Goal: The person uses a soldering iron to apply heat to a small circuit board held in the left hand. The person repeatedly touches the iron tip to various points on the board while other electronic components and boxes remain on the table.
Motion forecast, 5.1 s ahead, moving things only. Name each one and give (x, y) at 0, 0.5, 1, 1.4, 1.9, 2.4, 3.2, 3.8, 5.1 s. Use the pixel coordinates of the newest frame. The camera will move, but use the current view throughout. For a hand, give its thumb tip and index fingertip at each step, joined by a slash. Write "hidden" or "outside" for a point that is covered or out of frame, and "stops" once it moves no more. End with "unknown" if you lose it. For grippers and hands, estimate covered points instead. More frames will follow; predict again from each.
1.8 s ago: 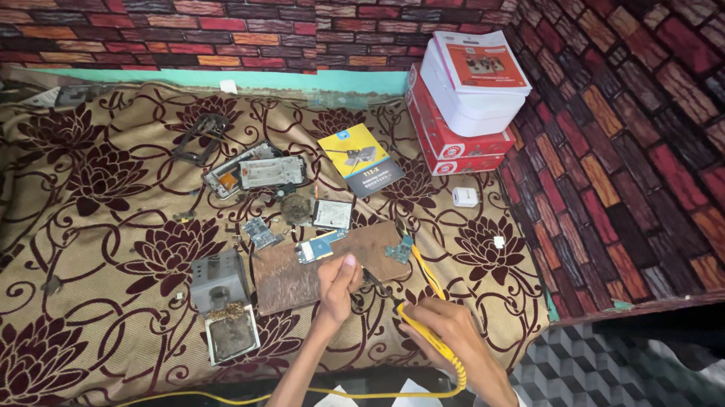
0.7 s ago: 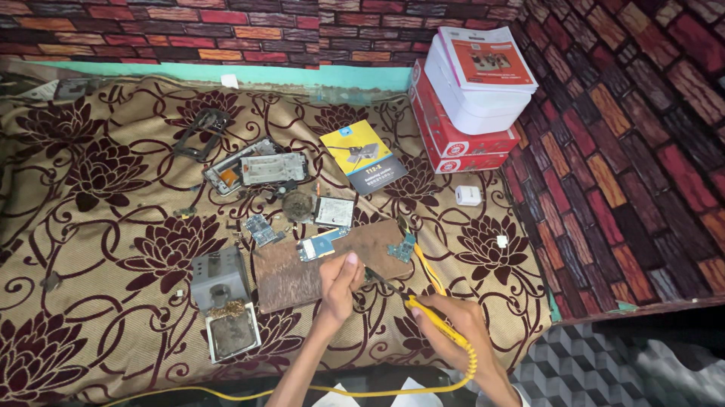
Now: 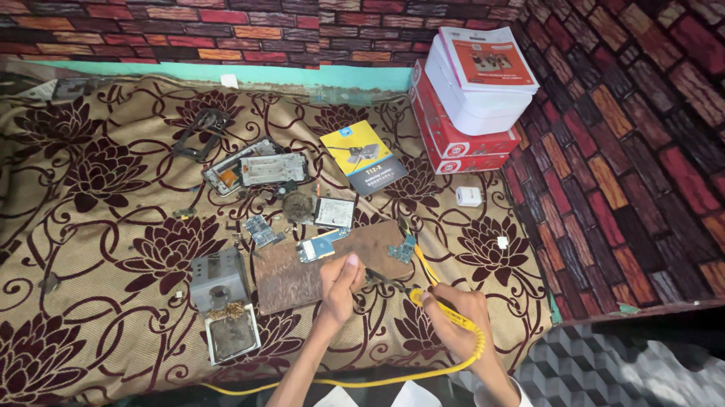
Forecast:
yellow soldering iron: (433, 304) (430, 307) (425, 315) (423, 319) (426, 313) (423, 316) (424, 309) stops
right hand: (425, 297)/(437, 311) (422, 300)/(433, 315) (412, 313)/(420, 315) (412, 321)/(415, 313) (413, 312)/(418, 313) (412, 316)/(419, 316) (412, 301)/(429, 315) (409, 310)/(418, 312) (408, 308)/(419, 314)

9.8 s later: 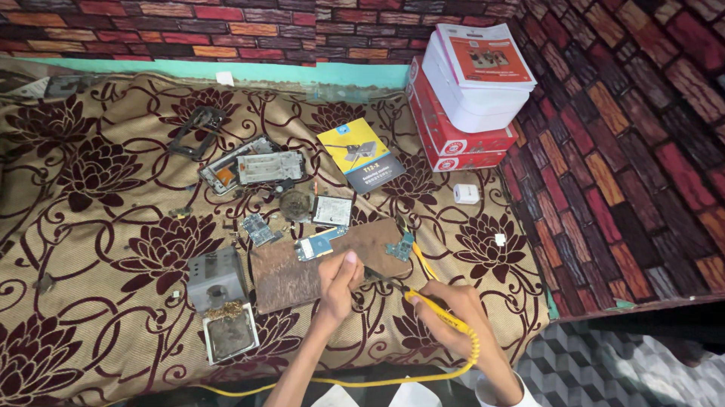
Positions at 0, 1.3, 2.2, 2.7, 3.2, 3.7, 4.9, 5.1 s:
yellow soldering iron: (428, 304) (425, 304) (420, 309) (421, 308) (421, 307) (420, 306) (398, 332) (385, 344)
left hand: (348, 254)/(351, 281) (326, 253)/(331, 276) (335, 268)/(340, 293) (306, 254)/(320, 274) (310, 248)/(324, 268) (315, 244)/(326, 267) (328, 242)/(337, 265) (328, 242)/(337, 265)
right hand: (415, 302)/(422, 306) (409, 303)/(417, 307) (408, 308)/(415, 310) (408, 305)/(416, 311) (408, 306)/(415, 310) (409, 306)/(415, 310) (391, 334)/(397, 332) (381, 354)/(384, 349)

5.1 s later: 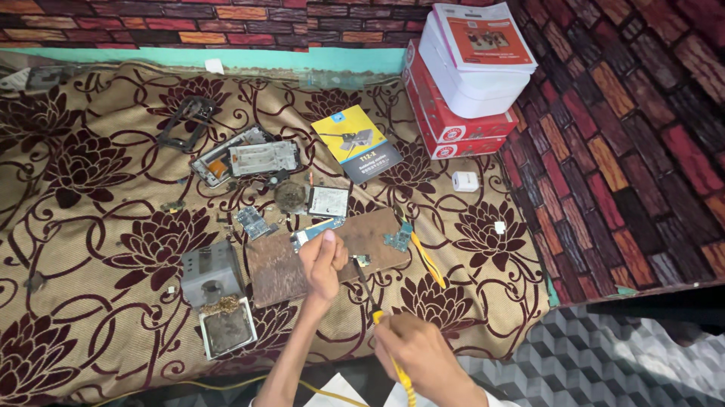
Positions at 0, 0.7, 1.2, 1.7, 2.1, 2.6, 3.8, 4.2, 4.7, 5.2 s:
yellow soldering iron: (385, 335) (384, 337) (386, 334) (405, 328) (402, 325) (433, 295) (335, 199) (335, 198) (330, 206) (339, 209)
left hand: (325, 234)/(336, 257) (325, 234)/(336, 258) (325, 233)/(337, 258) (327, 232)/(337, 256) (329, 235)/(338, 257) (331, 236)/(340, 259) (343, 240)/(349, 266) stops
right hand: (381, 344)/(384, 340) (378, 335)/(384, 335) (379, 333)/(386, 330) (397, 322)/(402, 320) (395, 321)/(403, 323) (426, 290)/(424, 285) (324, 199)/(330, 193) (325, 198)/(332, 191) (317, 204)/(328, 205) (330, 208)/(339, 211)

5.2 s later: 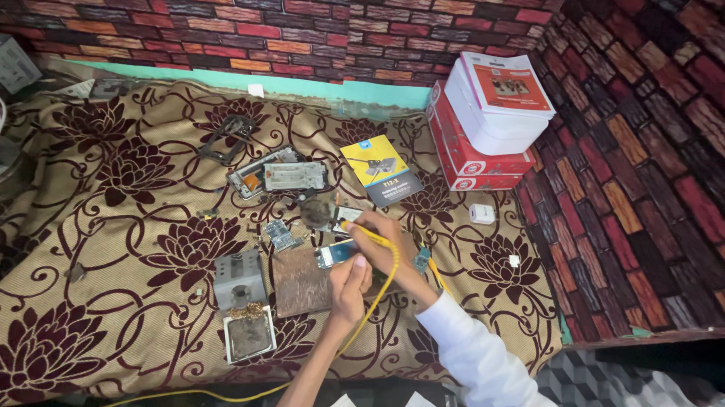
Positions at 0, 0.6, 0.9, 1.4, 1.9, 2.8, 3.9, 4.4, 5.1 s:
yellow soldering iron: (358, 230) (458, 309) (447, 326) (440, 325) (437, 327) (429, 336) stops
right hand: (350, 227)/(357, 232) (455, 306)/(453, 311) (441, 322)/(440, 323) (433, 321)/(433, 321) (432, 325)/(433, 324) (422, 329)/(429, 339) (420, 333)/(421, 336) stops

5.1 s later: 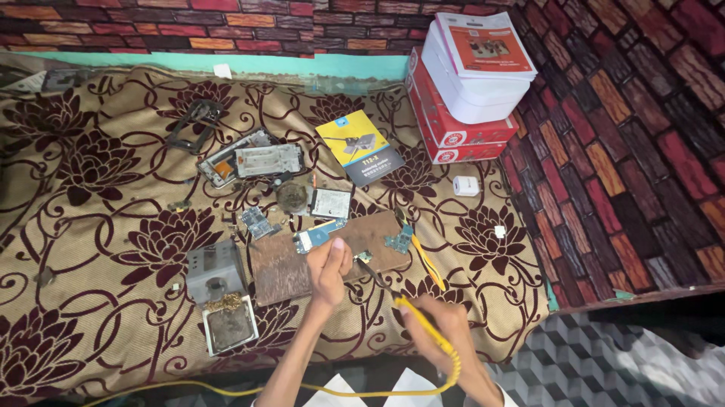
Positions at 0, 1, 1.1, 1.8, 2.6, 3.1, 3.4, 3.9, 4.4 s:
yellow soldering iron: (412, 313) (409, 316) (410, 317) (406, 318) (401, 320) (399, 322) (407, 313) stops
right hand: (407, 310)/(408, 312) (401, 314)/(405, 316) (401, 315)/(406, 316) (395, 314)/(401, 316) (392, 320)/(404, 325) (389, 321)/(402, 327) (400, 309)/(405, 316) stops

